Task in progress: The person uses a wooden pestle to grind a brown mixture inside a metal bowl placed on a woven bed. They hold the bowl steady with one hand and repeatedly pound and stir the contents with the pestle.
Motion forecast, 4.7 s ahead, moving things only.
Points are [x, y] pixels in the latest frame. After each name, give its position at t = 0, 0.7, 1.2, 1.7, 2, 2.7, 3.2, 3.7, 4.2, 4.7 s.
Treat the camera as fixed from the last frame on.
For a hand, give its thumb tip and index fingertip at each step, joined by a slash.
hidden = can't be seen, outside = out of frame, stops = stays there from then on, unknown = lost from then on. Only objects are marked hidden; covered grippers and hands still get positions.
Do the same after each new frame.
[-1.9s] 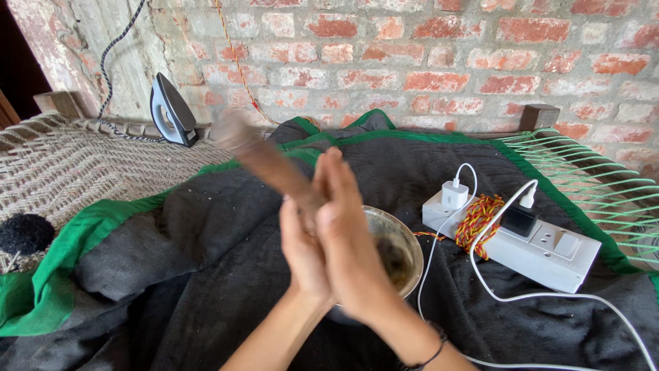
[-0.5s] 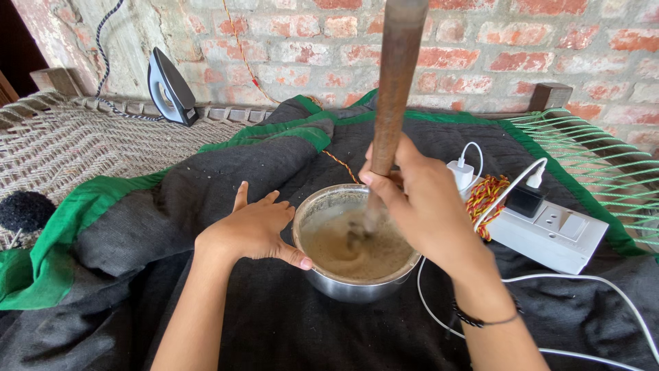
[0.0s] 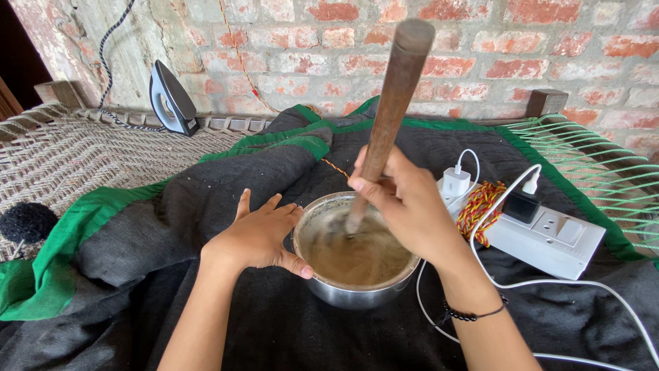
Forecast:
long wooden pestle: [381, 144] [398, 148] [400, 147] [379, 163] [394, 149] [390, 155] [386, 153] [390, 150] [382, 144] [442, 167]
right hand: [356, 182]/[364, 167] [370, 181]/[376, 166] [372, 179]/[376, 166] [355, 192]/[360, 182] [370, 189]/[374, 179] [371, 187]/[365, 182] [364, 190]/[363, 181] [367, 188]/[369, 176] [365, 180]/[372, 173] [403, 153]/[415, 190]

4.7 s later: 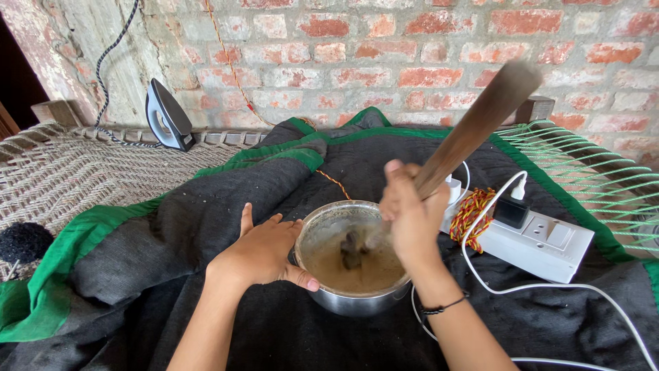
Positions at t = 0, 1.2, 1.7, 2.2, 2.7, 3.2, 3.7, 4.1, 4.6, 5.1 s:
long wooden pestle: [429, 177] [426, 170] [427, 169] [421, 180] [407, 200] [410, 194] [426, 181] [419, 188] [427, 177] [407, 174]
right hand: [391, 165]/[404, 201] [381, 175]/[403, 206] [384, 174]/[406, 207] [382, 176]/[405, 209] [368, 187]/[398, 216] [365, 186]/[394, 216] [383, 179]/[410, 207] [376, 185]/[403, 213] [379, 181]/[410, 207] [365, 188]/[394, 215]

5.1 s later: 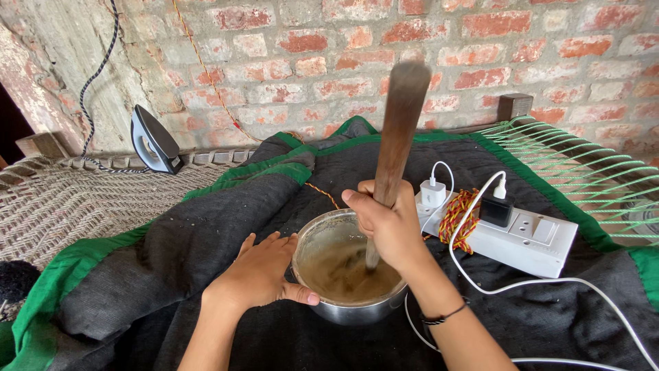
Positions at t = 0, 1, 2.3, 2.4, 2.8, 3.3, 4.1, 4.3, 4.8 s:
long wooden pestle: [387, 183] [403, 200] [407, 196] [410, 184] [408, 182] [405, 175] [411, 174] [394, 200] [398, 197]
left hand: [316, 310]/[299, 238] [319, 305]/[297, 233] [324, 309]/[298, 238] [323, 309]/[298, 237] [323, 309]/[298, 236] [324, 305]/[298, 234] stops
right hand: [347, 200]/[378, 225] [369, 182]/[390, 211] [373, 181]/[392, 214] [367, 182]/[390, 215] [372, 177]/[389, 216] [357, 189]/[387, 215] [365, 186]/[394, 210] [356, 191]/[383, 217] [353, 200]/[387, 220]

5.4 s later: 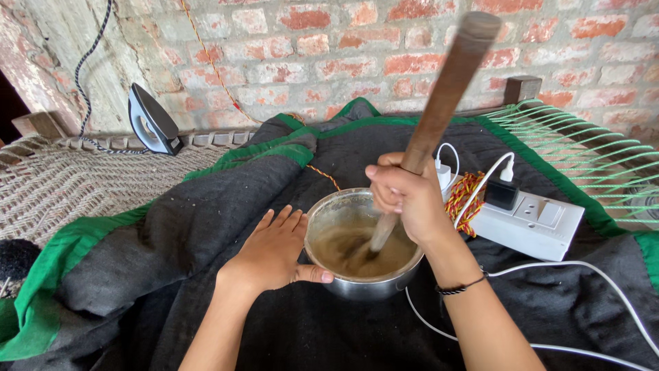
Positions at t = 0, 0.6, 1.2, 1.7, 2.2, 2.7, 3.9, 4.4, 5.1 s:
long wooden pestle: [417, 157] [408, 178] [427, 154] [434, 147] [423, 158] [422, 164] [405, 160] [391, 149] [367, 150]
right hand: [371, 176]/[405, 196] [366, 172]/[395, 196] [378, 169]/[407, 190] [385, 163]/[410, 186] [383, 158]/[407, 188] [382, 155]/[404, 188] [371, 157]/[397, 190] [357, 170]/[372, 181] [349, 202]/[372, 192]

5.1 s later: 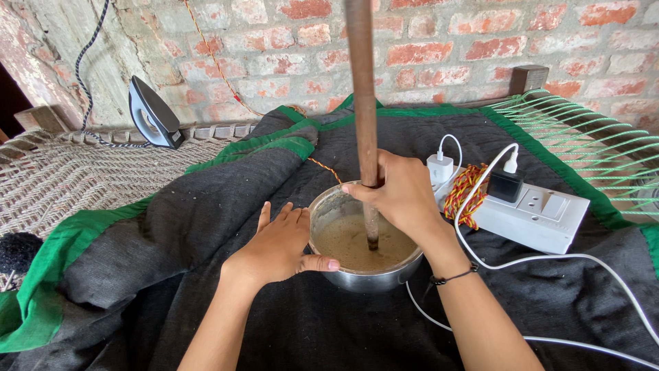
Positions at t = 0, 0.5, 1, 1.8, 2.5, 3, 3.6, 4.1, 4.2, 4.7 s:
long wooden pestle: [367, 139] [371, 135] [354, 136] [293, 156] [367, 145] [361, 144] [314, 145] [301, 165] [258, 177] [257, 186]
left hand: [336, 271]/[307, 210] [337, 272]/[306, 209] [357, 211]/[332, 166] [284, 179]/[318, 152] [334, 202]/[347, 165] [326, 195]/[353, 164] [297, 182]/[329, 155] [287, 191]/[320, 152] [248, 176]/[288, 138] [267, 183]/[282, 154]
right hand: [349, 193]/[371, 183] [353, 192]/[371, 180] [341, 177]/[348, 171] [345, 155]/[323, 146] [376, 147]/[345, 165] [372, 145]/[346, 154] [350, 167]/[339, 158] [343, 179]/[323, 163] [308, 201]/[301, 171] [306, 194]/[302, 170]

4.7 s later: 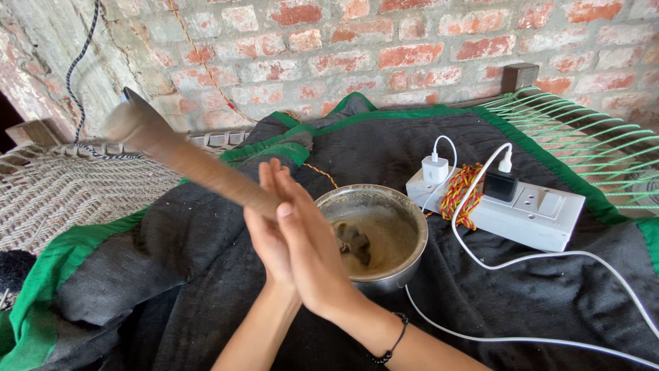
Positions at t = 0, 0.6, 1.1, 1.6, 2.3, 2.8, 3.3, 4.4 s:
long wooden pestle: [252, 196] [280, 205] [273, 207] [275, 215] [352, 219] [337, 217] [333, 209] [259, 248]
left hand: [263, 193]/[277, 162] [280, 202]/[302, 172] [266, 208]/[285, 165] [270, 207]/[286, 162] [325, 225]/[346, 193] [313, 225]/[331, 180] [308, 222]/[335, 177] [253, 202]/[287, 154]
right hand: [303, 202]/[298, 177] [315, 195]/[306, 170] [309, 196]/[300, 165] [310, 191]/[292, 158] [352, 167]/[334, 125] [356, 167]/[335, 119] [362, 158]/[333, 115] [299, 226]/[282, 168]

